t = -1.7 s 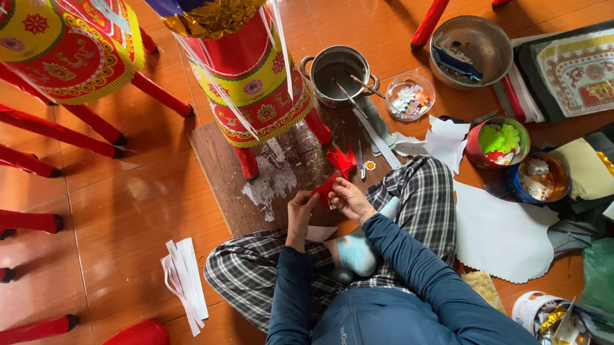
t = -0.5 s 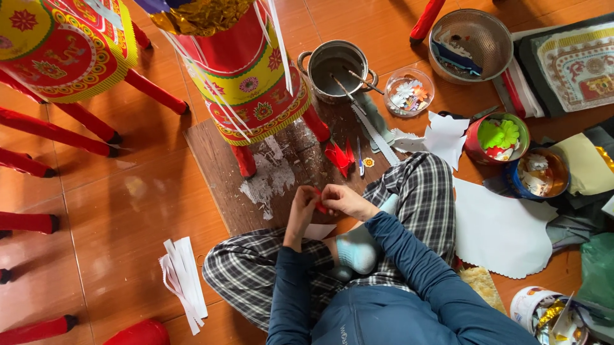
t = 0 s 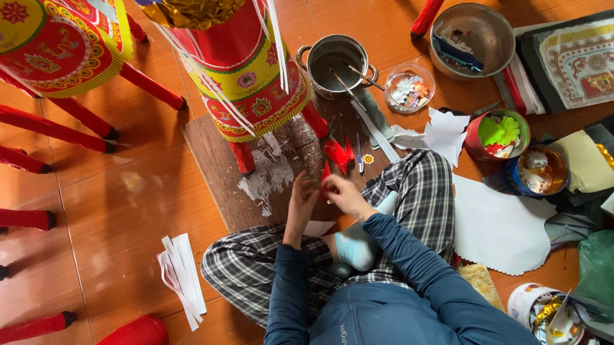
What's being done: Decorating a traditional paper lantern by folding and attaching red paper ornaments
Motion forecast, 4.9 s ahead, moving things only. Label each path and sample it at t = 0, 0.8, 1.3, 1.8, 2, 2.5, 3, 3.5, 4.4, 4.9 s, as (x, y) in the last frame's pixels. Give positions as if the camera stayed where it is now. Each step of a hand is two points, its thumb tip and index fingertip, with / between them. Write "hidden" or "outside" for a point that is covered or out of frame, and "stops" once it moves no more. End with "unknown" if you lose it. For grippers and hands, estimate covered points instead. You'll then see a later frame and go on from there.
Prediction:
folded red paper ornament: (325, 179) (307, 174) (309, 173) (327, 178) (327, 177) (329, 179) (314, 180) (317, 197) (286, 185) (292, 189)
small cream stapler: (343, 194) (331, 203) (327, 186) (330, 187) (326, 187) (327, 190) (325, 186) (326, 189) (328, 196) (328, 196)
bunch of folded red paper ornaments: (339, 153) (339, 153) (339, 153) (339, 153) (339, 153) (339, 153) (339, 153) (339, 153) (331, 142) (335, 117)
left hand: (317, 192)/(305, 172) (302, 186)/(305, 188) (304, 186)/(306, 186) (312, 187)/(314, 182) (312, 191)/(317, 180) (316, 203)/(319, 180) (308, 194)/(312, 191) (316, 203)/(313, 199) (286, 192)/(290, 190) (291, 195)/(298, 194)
right hand: (326, 195)/(319, 185) (329, 207)/(324, 188) (326, 169)/(319, 172) (315, 194)/(319, 187) (316, 191)/(318, 188) (315, 194)/(319, 193) (315, 193)/(320, 187) (318, 188)/(321, 187) (325, 162)/(331, 148) (338, 138)/(335, 120)

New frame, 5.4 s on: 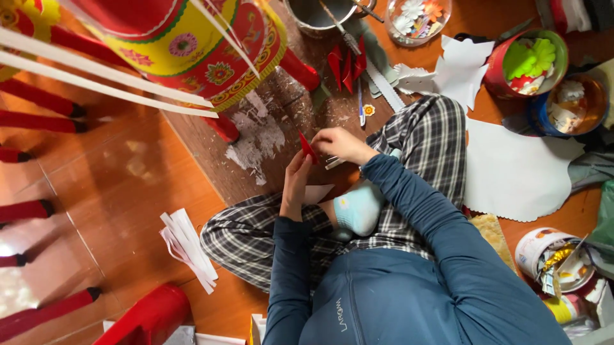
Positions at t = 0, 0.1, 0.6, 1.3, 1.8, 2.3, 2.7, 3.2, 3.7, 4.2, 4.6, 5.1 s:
folded red paper ornament: (307, 148) (315, 158) (335, 176) hidden hidden (333, 67) hidden hidden hidden hidden hidden hidden
small cream stapler: (335, 162) (335, 162) (335, 162) (335, 162) (335, 162) (335, 162) (335, 162) (330, 158) (347, 132) stops
red paper triangle with white back: hidden hidden hidden hidden hidden hidden hidden (295, 169) (298, 166) (310, 167) (315, 170) (312, 152)
white-backed red paper sheets: (318, 193) (318, 193) (323, 190) (322, 196) (322, 199) (318, 209) (314, 210) (308, 211) (303, 213) (312, 207) (312, 208) (309, 201)
left hand: (309, 155)/(311, 147) (310, 157)/(312, 150) (313, 178)/(306, 172) (304, 186)/(304, 183) (306, 183)/(306, 178) (310, 181)/(317, 184) (320, 173)/(317, 173) (287, 165)/(283, 164) (292, 158)/(291, 159) (306, 164)/(303, 158) (318, 165)/(311, 157) (302, 162)/(300, 160)
right hand: (315, 147)/(311, 144) (321, 128)/(321, 132) (321, 160)/(318, 144) (324, 166)/(316, 149) (315, 165)/(324, 158) (343, 83)/(331, 71) (323, 169)/(320, 165) (336, 167)/(322, 150) (310, 165)/(307, 165) (312, 165)/(313, 161) (315, 162)/(317, 163) (319, 152)/(322, 152)

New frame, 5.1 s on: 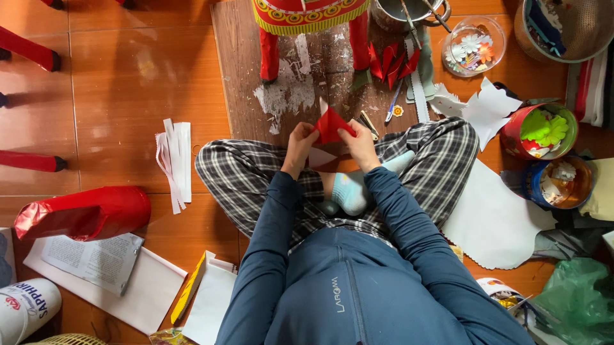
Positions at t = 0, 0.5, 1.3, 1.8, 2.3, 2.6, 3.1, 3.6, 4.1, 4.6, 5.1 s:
red paper triangle with white back: (332, 126) (360, 108) (321, 119) (326, 137) (331, 132) (335, 138) (338, 137) (335, 148) stops
white-backed red paper sheets: (321, 156) (299, 113) (328, 143) (312, 145) (322, 151) (330, 159) (328, 155) (327, 135) (323, 133) stops
left hand: (319, 130)/(317, 129) (281, 118)/(283, 121) (293, 118)/(290, 122) (311, 134)/(310, 137) (332, 133)/(328, 136) (336, 143)/(326, 150) (326, 144)/(326, 142) (333, 147)/(330, 143) (334, 145)/(333, 145) (337, 146)/(337, 146) (337, 146)/(338, 148)
right hand: (339, 128)/(341, 129) (364, 119)/(359, 124) (337, 148)/(340, 142) (337, 141)/(333, 134) (339, 142)/(340, 139) (348, 137)/(349, 133) (357, 138)/(354, 132) (354, 148)/(347, 141) (342, 140)/(344, 137) stops

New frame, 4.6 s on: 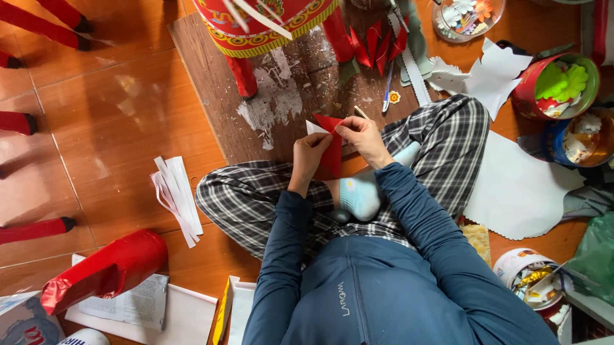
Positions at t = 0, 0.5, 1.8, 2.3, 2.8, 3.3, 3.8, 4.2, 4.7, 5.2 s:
left hand: (331, 137)/(332, 137) (331, 138)/(333, 139) (316, 128)/(319, 130) (330, 132)/(330, 137) (331, 138)/(333, 136) (337, 133)/(337, 134) (332, 134)/(334, 134) (321, 130)/(324, 130) (322, 142)/(329, 134) (339, 155)/(342, 154)
right hand: (334, 126)/(337, 125) (333, 128)/(336, 127) (330, 146)/(334, 148) (335, 129)/(336, 124) (348, 115)/(348, 114) (335, 129)/(337, 130) (330, 134)/(331, 131) (343, 118)/(344, 118) (350, 133)/(344, 128) (345, 148)/(332, 142)

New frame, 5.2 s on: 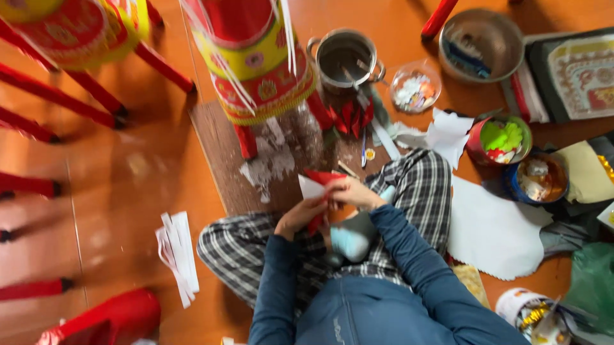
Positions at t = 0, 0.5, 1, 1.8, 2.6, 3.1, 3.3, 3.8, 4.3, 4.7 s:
white-backed red paper sheets: (310, 188) (308, 189) (308, 190) (310, 193) (308, 188) (308, 188) (314, 190) (311, 189) (318, 201) (319, 201)
left hand: (328, 204)/(331, 205) (330, 195)/(334, 202) (330, 194)/(335, 203) (335, 198)/(338, 214) (328, 190)/(329, 190) (328, 200)/(330, 200) (325, 203)/(326, 205) (326, 198)/(326, 201) (312, 186)/(311, 181) (316, 186)/(311, 181)
right hand: (333, 197)/(321, 193) (324, 188)/(326, 185) (327, 182)/(328, 182) (332, 182)/(333, 184) (324, 187)/(325, 188) (338, 172)/(338, 174) (349, 167)/(349, 169) (352, 165)/(351, 167) (320, 195)/(320, 175) (320, 195)/(319, 181)

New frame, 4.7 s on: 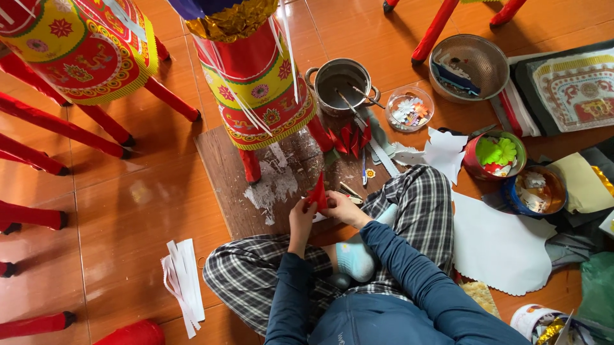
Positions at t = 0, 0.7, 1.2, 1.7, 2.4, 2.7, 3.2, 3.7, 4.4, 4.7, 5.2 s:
small cream stapler: (351, 194) (351, 194) (351, 194) (351, 194) (351, 194) (351, 194) hidden hidden (339, 192) (329, 209) (332, 209)
red paper triangle with white back: (318, 194) (320, 199) (321, 196) (320, 202) (323, 206) (324, 206) (320, 204) (320, 202) (319, 203) (321, 198) (326, 197)
white-backed red paper sheets: (319, 217) (321, 215) (319, 213) (321, 217) (320, 224) (321, 226) (306, 210) (317, 215) (320, 217) (307, 208) (309, 206)
left hand: (315, 202)/(310, 197) (312, 200)/(314, 192) (314, 201)/(314, 199) (308, 205)/(313, 208) (318, 213)/(317, 208) (317, 211)/(317, 207) (317, 213)/(320, 215) (309, 213)/(313, 214) (308, 209)/(310, 209) (313, 211)/(314, 209) (319, 215)/(322, 198)
right hand: (320, 210)/(318, 197) (322, 203)/(320, 200) (332, 193)/(332, 190) (330, 199)/(329, 196) (321, 219)/(321, 217) (321, 223)/(319, 220) (321, 212)/(322, 195) (329, 198)/(327, 187) (338, 200)/(336, 185) (323, 218)/(324, 207) (321, 214)/(324, 211)

